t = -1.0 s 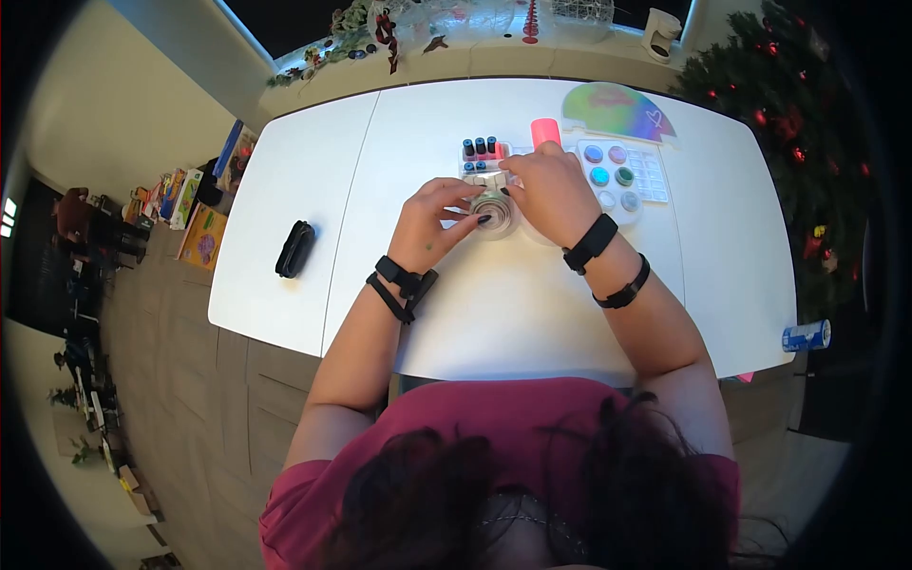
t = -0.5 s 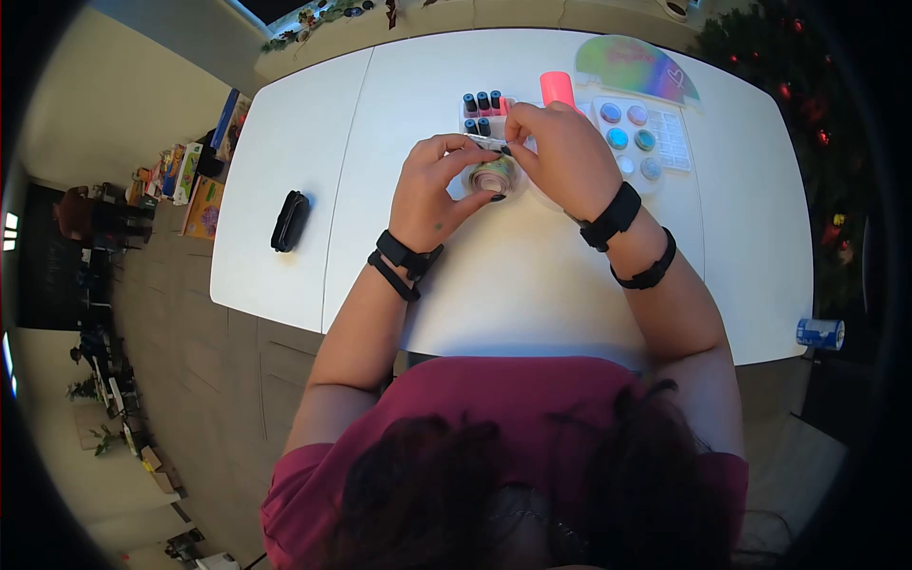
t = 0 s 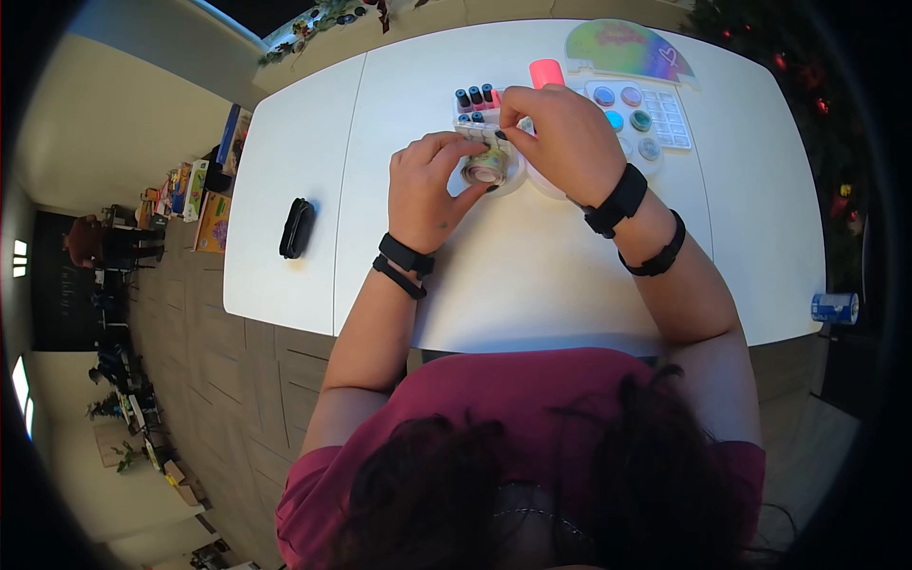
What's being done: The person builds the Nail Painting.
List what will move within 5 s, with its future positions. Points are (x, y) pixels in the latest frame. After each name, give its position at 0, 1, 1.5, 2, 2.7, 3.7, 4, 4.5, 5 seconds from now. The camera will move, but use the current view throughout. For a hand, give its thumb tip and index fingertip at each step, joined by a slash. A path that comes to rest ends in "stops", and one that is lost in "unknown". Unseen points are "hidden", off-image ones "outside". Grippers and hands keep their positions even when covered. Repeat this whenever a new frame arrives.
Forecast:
iridescent semicircular backdrop panel: (627, 50) (627, 50) (627, 50) (618, 47) (542, 23) (535, 50) stops
nail sticker sheet: (486, 131) (506, 119) (516, 113) stops
left hand: (484, 184)/(480, 146) (473, 173)/(470, 158) (412, 137)/(427, 119) (386, 133)/(411, 114) (411, 78)/(405, 56) (459, 79)/(463, 81) (455, 76)/(466, 69) (428, 161)/(440, 142) (461, 163)/(460, 145)
right hand: (514, 121)/(515, 121) (517, 133)/(510, 121) (686, 158)/(651, 132) (657, 81)/(657, 20) (603, 13)/outside (605, 62)/(589, 48) (607, 55)/(597, 42) (663, 116)/(674, 103) (662, 115)/(646, 90)

